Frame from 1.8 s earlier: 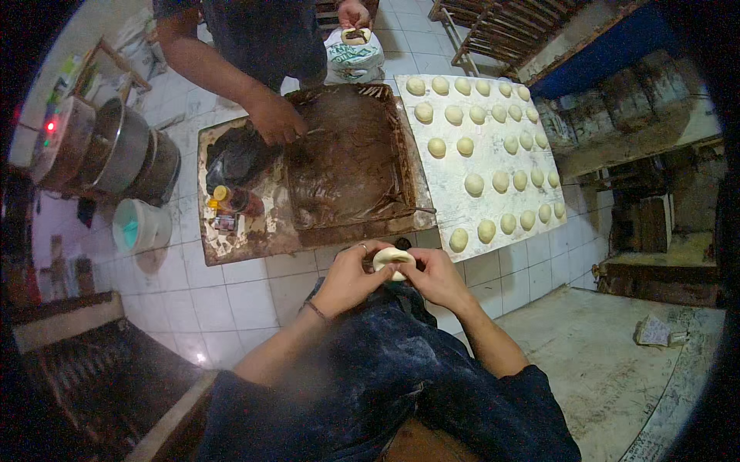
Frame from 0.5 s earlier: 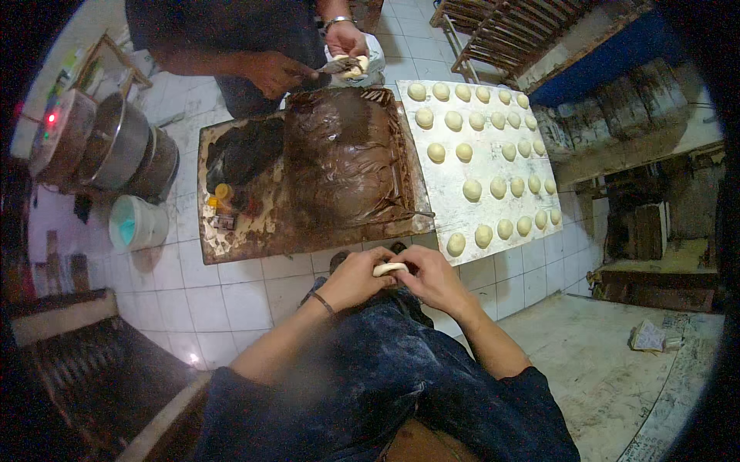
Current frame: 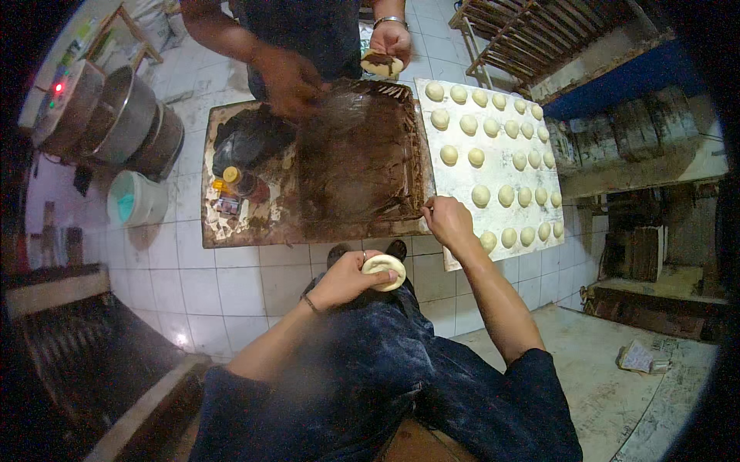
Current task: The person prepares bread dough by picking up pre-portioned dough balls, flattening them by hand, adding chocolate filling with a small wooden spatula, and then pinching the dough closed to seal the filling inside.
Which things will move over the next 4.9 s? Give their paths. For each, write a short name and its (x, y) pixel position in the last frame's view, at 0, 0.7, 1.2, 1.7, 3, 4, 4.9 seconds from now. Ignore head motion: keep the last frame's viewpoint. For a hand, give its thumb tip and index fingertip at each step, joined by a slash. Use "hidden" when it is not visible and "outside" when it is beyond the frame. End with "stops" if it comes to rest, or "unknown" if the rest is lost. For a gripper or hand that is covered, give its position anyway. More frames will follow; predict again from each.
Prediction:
pale dough ball: (384, 271) (363, 267) (339, 239) (362, 207) (354, 222) (393, 219) (398, 250)
small chocolate-coated spatula: (420, 210) (404, 199) (412, 195) (436, 180) (418, 210) stops
left hand: (396, 276)/(392, 268) (373, 266)/(374, 261) (347, 241)/(343, 230) (342, 180)/(366, 191) (330, 196)/(359, 201) (367, 225)/(371, 198) (387, 268)/(391, 235)
right hand: (423, 209)/(431, 212) (411, 202)/(414, 203) (429, 196)/(420, 201) (456, 186)/(449, 192) (411, 221)/(413, 195) (415, 232)/(411, 219) (420, 253)/(414, 234)

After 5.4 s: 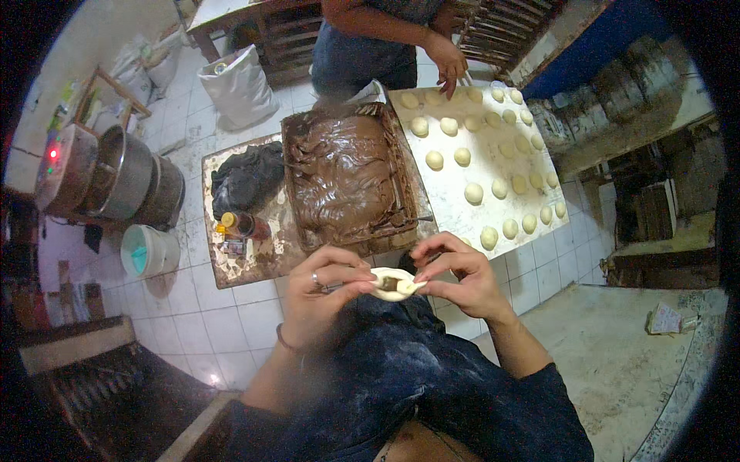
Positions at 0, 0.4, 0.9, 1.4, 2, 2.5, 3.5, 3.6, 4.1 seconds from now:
pale dough ball: (393, 284) (395, 279) (391, 275) (387, 291) (378, 289) (382, 280) (389, 285) stops
left hand: (370, 289)/(367, 276) (392, 302)/(386, 260) (385, 285)/(380, 275) (393, 300)/(379, 277) (402, 302)/(396, 271) (401, 294)/(391, 256) (416, 304)/(402, 264) (410, 306)/(400, 268) (406, 298)/(399, 274)
right hand: (420, 292)/(419, 279) (413, 285)/(408, 260) (406, 288)/(397, 262) (407, 295)/(396, 282) (398, 296)/(386, 282) (400, 282)/(396, 268) (402, 293)/(392, 272) (401, 291)/(390, 273) (402, 296)/(396, 284)

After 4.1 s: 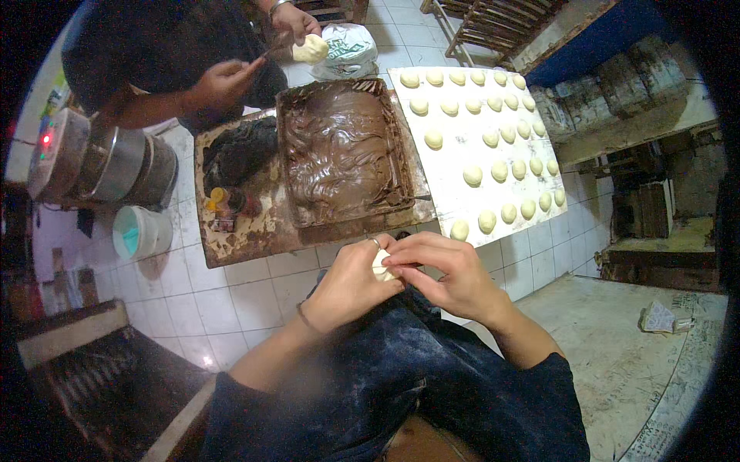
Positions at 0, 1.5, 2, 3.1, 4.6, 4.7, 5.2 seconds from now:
pale dough ball: (384, 266) (385, 249) (394, 254) (382, 235) hidden hidden (445, 180)
left hand: (403, 278)/(396, 253) (412, 230)/(432, 245) (437, 259)/(453, 239) (353, 208)/(376, 221) (335, 264)/(336, 260) (335, 265)/(336, 262) (328, 258)/(331, 255)
right hand: (399, 275)/(393, 263) (410, 272)/(412, 212) (423, 262)/(405, 222) (399, 235)/(400, 222) (434, 173)/(448, 154) (430, 162)/(448, 144) (438, 185)/(441, 162)

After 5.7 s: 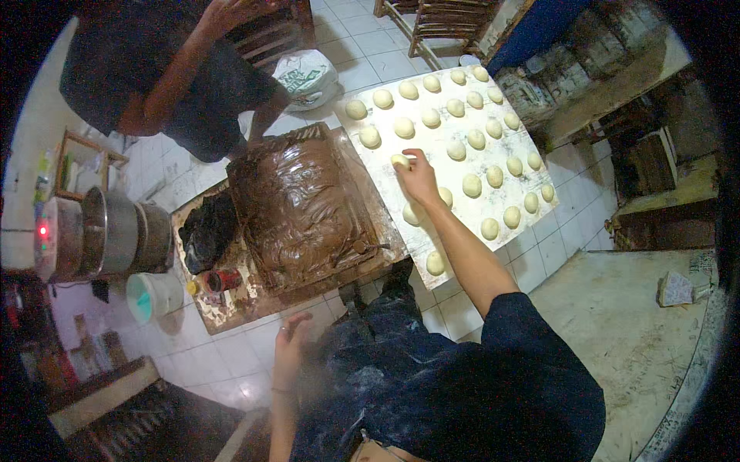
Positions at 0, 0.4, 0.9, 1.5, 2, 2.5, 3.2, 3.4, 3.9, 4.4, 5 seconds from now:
pale dough ball: (400, 163) (372, 291) (370, 306) (350, 308) (353, 319) (340, 325) (305, 316) (292, 314) (288, 290) (304, 288) (276, 295)
small chocolate-coated spatula: (375, 247) (375, 247) (375, 247) (375, 247) (375, 247) (371, 240) (348, 251) (344, 254) (350, 234) (339, 258) (366, 242)
left hand: (303, 323)/(306, 316) (366, 301)/(364, 284) (362, 310)/(359, 296) (345, 312)/(341, 299) (362, 328)/(356, 306) (350, 325)/(352, 314) (312, 313)/(316, 302) (291, 308)/(295, 295) (260, 282)/(285, 273) (264, 267)/(310, 263) (250, 276)/(280, 272)
right hand: (395, 168)/(400, 157) (372, 300)/(370, 270) (377, 308)/(375, 299) (361, 310)/(362, 301) (359, 321)/(362, 311) (375, 242)/(383, 238) (349, 252)/(350, 249) (344, 253)/(343, 253) (351, 240)/(350, 245) (344, 277)/(340, 270) (363, 264)/(360, 256)

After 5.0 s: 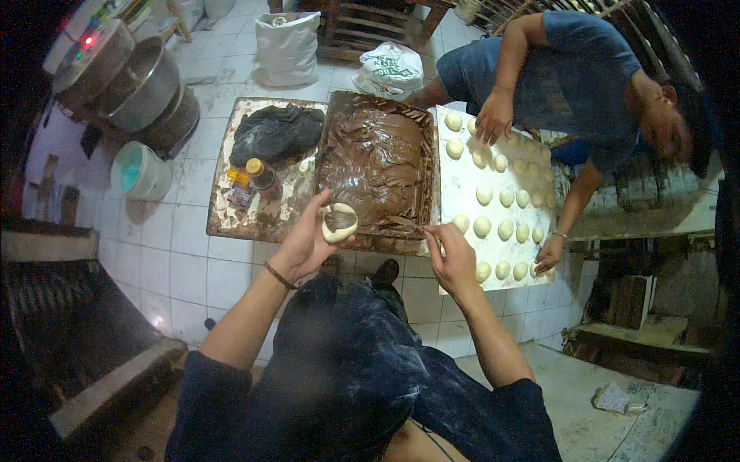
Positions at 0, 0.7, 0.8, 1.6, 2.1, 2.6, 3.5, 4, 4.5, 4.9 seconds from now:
pale dough ball: (339, 223) (373, 240) (375, 242) (404, 251) (409, 284) (406, 261) (354, 264) (358, 257) (361, 270) (365, 275)
small chocolate-coated spatula: (414, 228) hidden hidden (375, 240) stops
left hand: (326, 191)/(351, 206) (352, 204)/(383, 216) (356, 204)/(387, 219) (383, 241)/(389, 224) (392, 282)/(407, 270) (376, 257)/(380, 243) (333, 268)/(336, 249) (352, 268)/(353, 249) (358, 273)/(352, 264) (363, 280)/(361, 262)
right hand: (425, 238)/(428, 231) (395, 259)/(393, 227) (396, 261)/(396, 229) (422, 271)/(428, 256) (421, 291)/(422, 259) (434, 276)/(438, 270) (378, 268)/(377, 258) (368, 285)/(368, 260) (381, 281)/(382, 254) (375, 287)/(381, 254)

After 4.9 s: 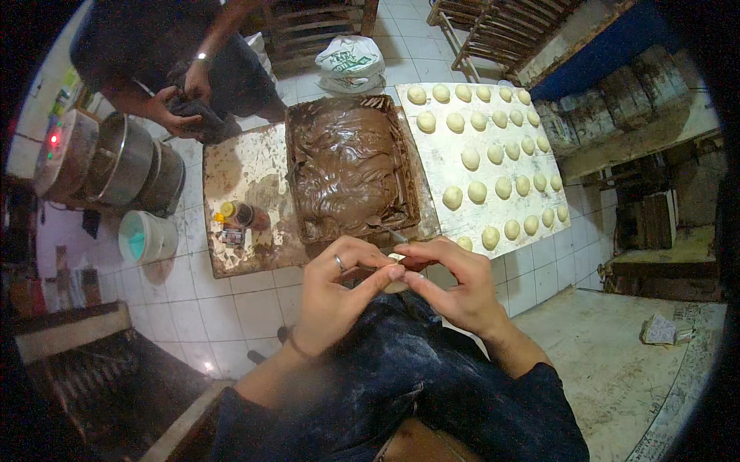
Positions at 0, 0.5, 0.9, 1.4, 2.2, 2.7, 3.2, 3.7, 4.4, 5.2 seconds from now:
pale dough ball: (395, 271) (376, 265) (378, 270) (376, 267) (384, 271) (382, 278) (391, 273) (395, 284) (393, 270) (387, 254)
left hand: (395, 277)/(389, 260) (395, 270)/(387, 246) (394, 270)/(385, 244) (400, 278)/(392, 243) (404, 280)/(400, 249) (407, 293)/(402, 257) (410, 291)/(403, 252) (413, 292)/(411, 266) (425, 280)/(438, 260) (368, 228)/(388, 228)
right hand: (408, 280)/(405, 248) (395, 278)/(394, 260) (394, 267)/(398, 253) (395, 277)/(390, 261) (398, 276)/(393, 258) (400, 289)/(392, 271) (405, 282)/(398, 262) (404, 285)/(401, 270) (411, 290)/(415, 248) (397, 278)/(391, 247)

